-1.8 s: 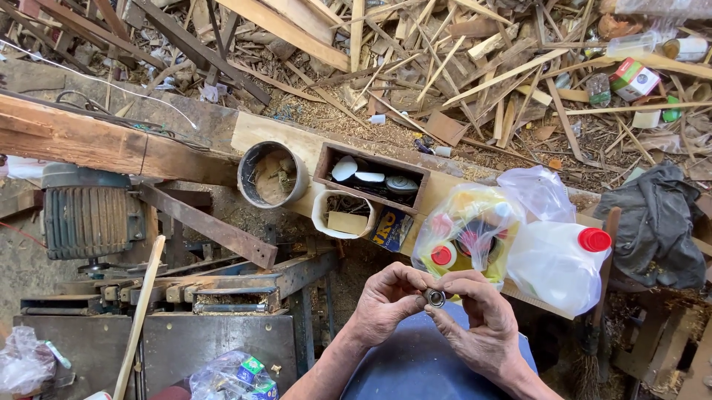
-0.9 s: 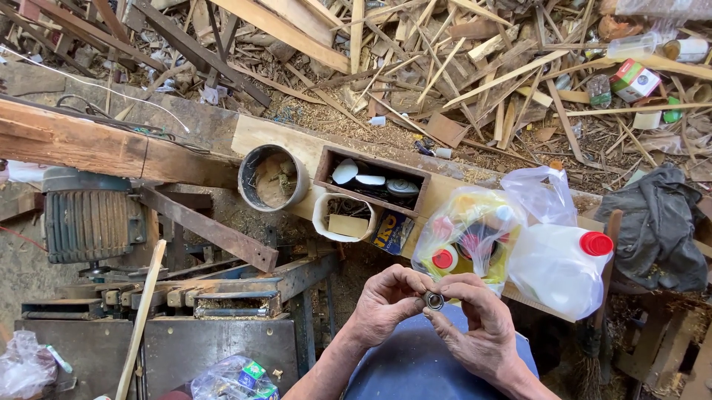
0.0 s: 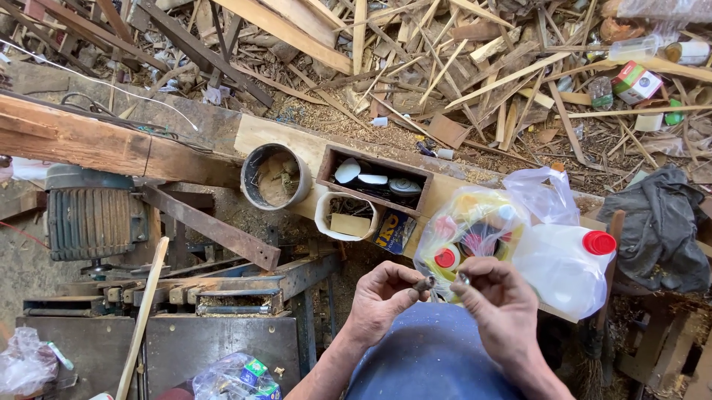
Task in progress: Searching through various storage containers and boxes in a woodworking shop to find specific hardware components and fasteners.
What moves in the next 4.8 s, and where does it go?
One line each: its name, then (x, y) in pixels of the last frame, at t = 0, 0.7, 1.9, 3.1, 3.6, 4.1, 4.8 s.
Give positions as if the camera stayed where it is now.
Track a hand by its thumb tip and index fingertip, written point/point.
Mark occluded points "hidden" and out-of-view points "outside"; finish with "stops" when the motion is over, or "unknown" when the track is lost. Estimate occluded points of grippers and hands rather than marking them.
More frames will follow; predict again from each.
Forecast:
cylindrical metal sleeve: (424, 284) (430, 303) (433, 303) (436, 301) (440, 299) (436, 299) (432, 298)
small metal ring fitting: (463, 279) (453, 298) (456, 295) (458, 295) (463, 290) (462, 291) (459, 296)
left hand: (420, 293)/(415, 282) (427, 310)/(426, 300) (426, 313)/(424, 308) (423, 314)/(431, 312) (430, 315)/(432, 303) (422, 315)/(414, 312) (415, 305)/(410, 303)
right hand: (455, 292)/(468, 276) (454, 306)/(459, 308) (452, 302)/(463, 306) (451, 302)/(463, 305) (457, 300)/(468, 298) (456, 300)/(466, 299) (452, 306)/(465, 306)

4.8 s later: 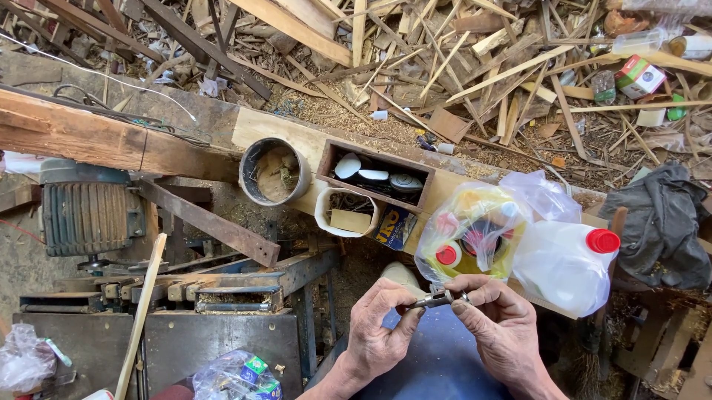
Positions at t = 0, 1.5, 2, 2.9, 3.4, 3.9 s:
cylindrical metal sleeve: (437, 299) (429, 315) (427, 319) (427, 314) (426, 309) (428, 305)
small metal ring fitting: (464, 297) (446, 300) hidden hidden hidden hidden
left hand: (421, 307)/(415, 304) (416, 327)/(416, 322) (410, 329)/(404, 328) (413, 309)/(427, 297) (413, 303)/(424, 294) (415, 299)/(424, 292)
right hand: (457, 307)/(470, 307) (451, 314)/(443, 303) (438, 333)/(438, 309) (425, 317)/(432, 306) (424, 318)/(429, 301) (429, 315)/(430, 295)

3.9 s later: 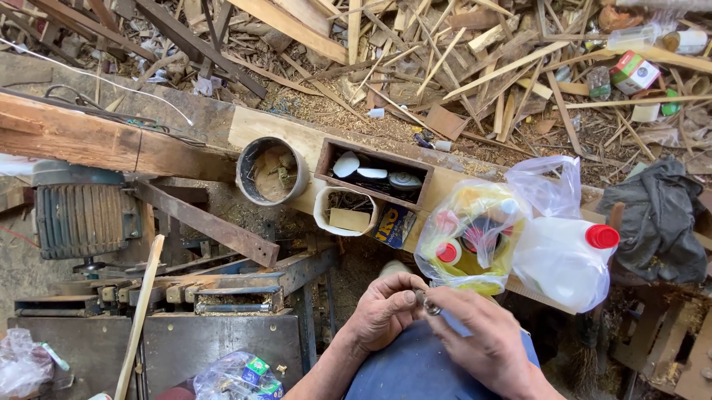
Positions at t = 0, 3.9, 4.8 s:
cylindrical metal sleeve: (427, 303) outside hidden
left hand: (414, 298)/(423, 290) outside outside
right hand: (429, 313)/(429, 294) outside outside

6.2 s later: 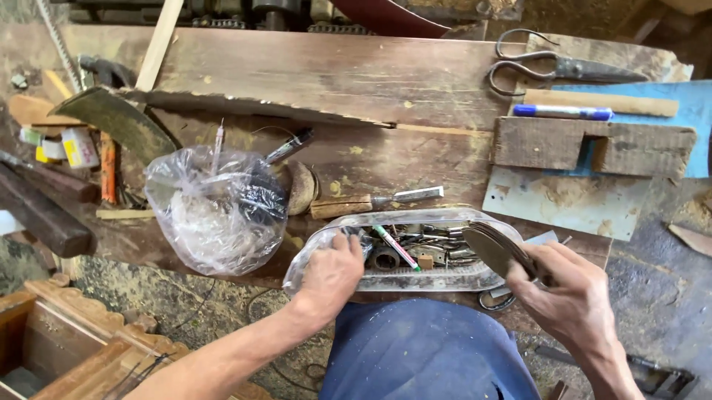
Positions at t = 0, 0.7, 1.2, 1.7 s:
cylindrical metal sleeve: hidden (626, 303) (606, 306) (606, 305)
small clear plastic bag of hardware: (317, 256) (348, 279) (297, 330) (338, 291)
stack of maroon sanding discs: (498, 251) (551, 257) (534, 262) (536, 260)
left hand: (344, 260)/(354, 233) (330, 277)/(348, 272) (276, 317)/(302, 321) (333, 274)/(348, 271)
right hand: (516, 267)/(511, 250) (580, 277)/(585, 261) (559, 283)/(561, 266) (562, 283)/(564, 265)

